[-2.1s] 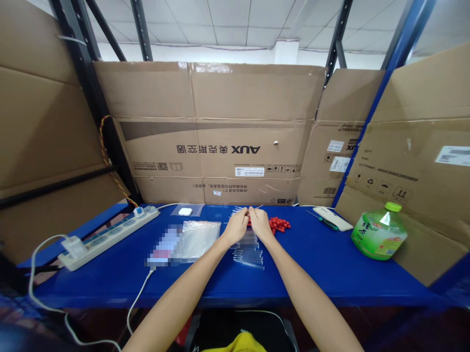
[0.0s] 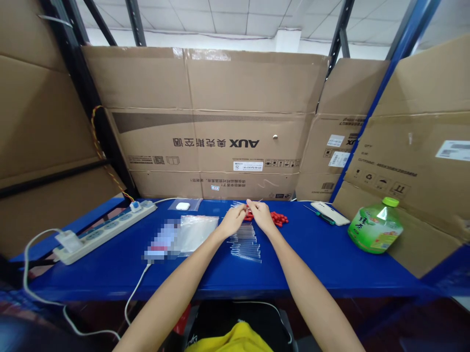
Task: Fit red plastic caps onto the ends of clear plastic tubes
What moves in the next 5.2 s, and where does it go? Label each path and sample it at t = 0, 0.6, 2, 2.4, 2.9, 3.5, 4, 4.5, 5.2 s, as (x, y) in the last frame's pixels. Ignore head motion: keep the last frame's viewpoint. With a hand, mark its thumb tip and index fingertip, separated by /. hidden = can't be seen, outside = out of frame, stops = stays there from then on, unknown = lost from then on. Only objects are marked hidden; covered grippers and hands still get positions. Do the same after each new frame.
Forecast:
clear plastic tube: (256, 203) (255, 205) (255, 200) (253, 202) (255, 202) (253, 201) (256, 201) (256, 202) (284, 196)
red plastic cap: (246, 207) hidden (245, 208) (245, 207) (245, 207) (246, 207) (246, 209) (248, 208) (232, 205)
left hand: (245, 211)/(245, 216) (246, 211)/(246, 215) (247, 211)/(247, 217) (247, 212)/(245, 215) (248, 210)/(246, 215) (249, 211)/(245, 216) (248, 210)/(244, 215) (251, 207)/(248, 217) (232, 198)/(234, 205)
right hand: (248, 200)/(249, 214) (248, 200)/(253, 214) (248, 200)/(251, 213) (247, 201)/(246, 215) (250, 199)/(249, 214) (248, 200)/(248, 215) (251, 199)/(249, 213) (253, 195)/(257, 209) (295, 195)/(281, 198)

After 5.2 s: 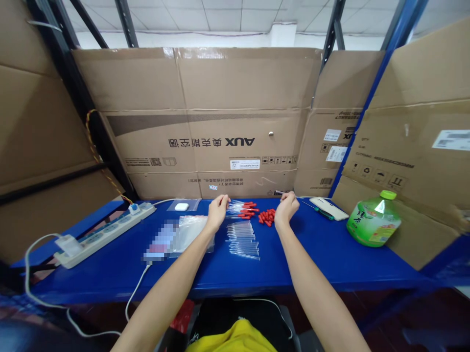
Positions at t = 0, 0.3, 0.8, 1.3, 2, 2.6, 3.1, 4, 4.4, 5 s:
clear plastic tube: (281, 193) (255, 195) (240, 216) hidden hidden hidden hidden hidden hidden hidden
red plastic cap: (230, 203) (224, 202) (221, 201) (222, 202) (225, 202) (238, 207) hidden hidden hidden hidden
clear plastic tube: hidden hidden hidden (240, 225) (240, 224) (242, 208) (239, 212) (238, 213) (238, 209) (240, 203)
red plastic cap: hidden hidden hidden hidden hidden hidden hidden (274, 200) (254, 206) (247, 195)
left hand: (230, 196)/(232, 204) (231, 198)/(231, 199) (222, 199)/(220, 198) (225, 199)/(224, 200) (226, 200)/(226, 201) (242, 205)/(239, 208) (240, 215)/(243, 216) (238, 218)/(241, 217) (235, 210)/(241, 211) (242, 202)/(244, 202)
right hand: (292, 192)/(279, 194) (259, 192)/(251, 196) (240, 215)/(240, 215) (240, 228)/(239, 226) (240, 227)/(240, 227) (243, 211)/(242, 207) (275, 202)/(277, 204) (274, 200)/(274, 203) (254, 206)/(254, 207) (245, 199)/(244, 198)

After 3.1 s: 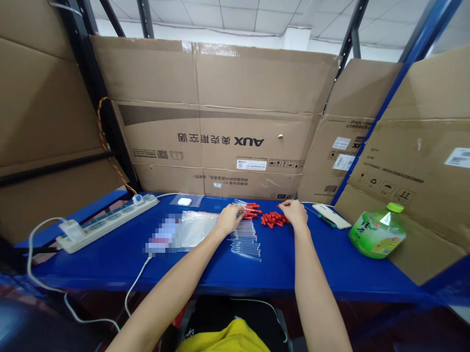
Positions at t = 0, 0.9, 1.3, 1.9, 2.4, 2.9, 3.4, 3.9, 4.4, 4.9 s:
clear plastic tube: (242, 212) (241, 213) (241, 209) (244, 203) (242, 201) (256, 201) (253, 203) (259, 201) (258, 202) (255, 202)
red plastic cap: hidden (278, 203) (257, 207) (252, 196) (239, 200) (247, 205) stops
left hand: (242, 215)/(245, 216) (240, 218)/(243, 217) (238, 210)/(243, 211) (246, 202)/(248, 202) (243, 199)/(241, 201) (247, 207)/(251, 208) (247, 209)/(258, 206) (252, 208)/(252, 217) (247, 208)/(249, 213) (246, 210)/(251, 212)
right hand: (279, 205)/(280, 207) (277, 203)/(277, 206) (257, 207)/(257, 208) (250, 200)/(249, 199) (251, 201)/(254, 197) (250, 199)/(250, 212) (248, 202)/(246, 212) (254, 200)/(257, 211) (249, 199)/(252, 214) (248, 201)/(248, 214)

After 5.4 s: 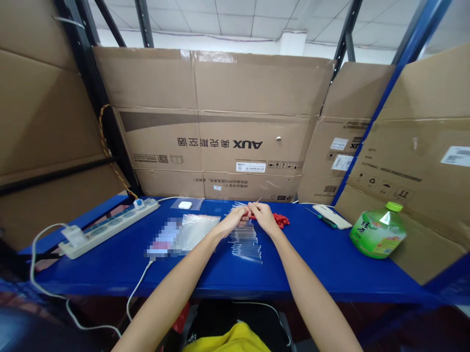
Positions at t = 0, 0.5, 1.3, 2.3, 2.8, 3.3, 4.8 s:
red plastic cap: (248, 209) (248, 208) (246, 209) (252, 210) (258, 213) (252, 209) (245, 209)
left hand: (251, 210)/(248, 217) (251, 210)/(247, 214) (250, 213)/(247, 217) (254, 209)/(250, 216) (259, 218)/(253, 228) (252, 212)/(249, 212) (245, 210)/(244, 214)

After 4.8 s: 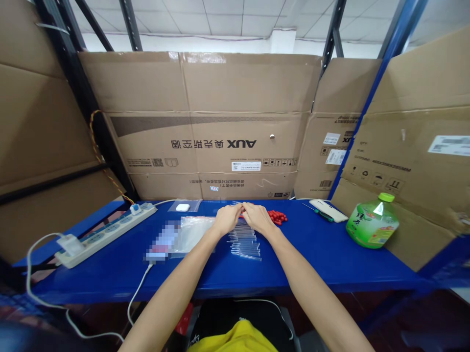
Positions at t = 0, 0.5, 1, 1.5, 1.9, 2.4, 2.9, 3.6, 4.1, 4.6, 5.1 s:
clear plastic tube: hidden (240, 204) hidden hidden hidden hidden hidden (245, 204) (243, 215) (242, 219) (237, 208)
red plastic cap: (242, 208) (245, 203) (244, 207) (244, 207) (243, 206) (243, 206) (247, 204) (253, 201) (281, 196) hidden hidden
left hand: (242, 209)/(242, 213) (242, 206)/(242, 209) (241, 208)/(241, 213) (242, 208)/(242, 215) (243, 207)/(243, 215) (241, 207)/(240, 211) (242, 209)/(242, 212) (245, 202)/(241, 212) (246, 218)/(244, 219) (248, 223)/(245, 222) (236, 210)/(238, 212)
right hand: (245, 211)/(243, 211) (245, 208)/(243, 199) (244, 211)/(242, 209) (245, 210)/(243, 212) (244, 209)/(242, 211) (243, 210)/(243, 208) (245, 209)/(244, 211) (254, 202)/(255, 204) (281, 197)/(281, 197) (276, 208)/(280, 212) (270, 202)/(271, 205)

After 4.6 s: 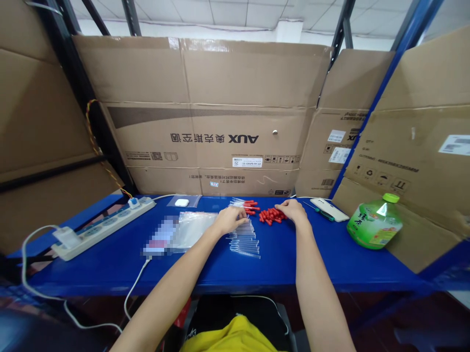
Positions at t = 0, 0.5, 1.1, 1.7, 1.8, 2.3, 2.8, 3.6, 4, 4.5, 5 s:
clear plastic tube: (242, 216) (236, 205) (236, 203) (238, 202) (238, 203) (239, 204) (241, 204) (240, 202) (241, 203) (241, 202) (244, 200)
red plastic cap: (278, 208) (273, 200) (252, 203) (242, 203) (243, 204) (243, 205) (244, 205) (243, 203) (243, 205) (244, 203) (250, 198)
left hand: (247, 220)/(244, 219) (235, 207)/(238, 208) (236, 205)/(237, 206) (240, 204)/(243, 207) (240, 204)/(243, 207) (240, 205)/(240, 209) (243, 204)/(244, 210) (241, 204)/(241, 209) (241, 206)/(242, 210) (242, 204)/(242, 211) (246, 199)/(245, 209)
right hand: (276, 206)/(280, 210) (271, 200)/(271, 202) (252, 209)/(250, 209) (242, 207)/(239, 204) (242, 207)/(239, 205) (244, 210)/(240, 209) (245, 208)/(242, 209) (245, 208)/(241, 206) (245, 208)/(242, 208) (244, 205)/(242, 206) (248, 193)/(250, 198)

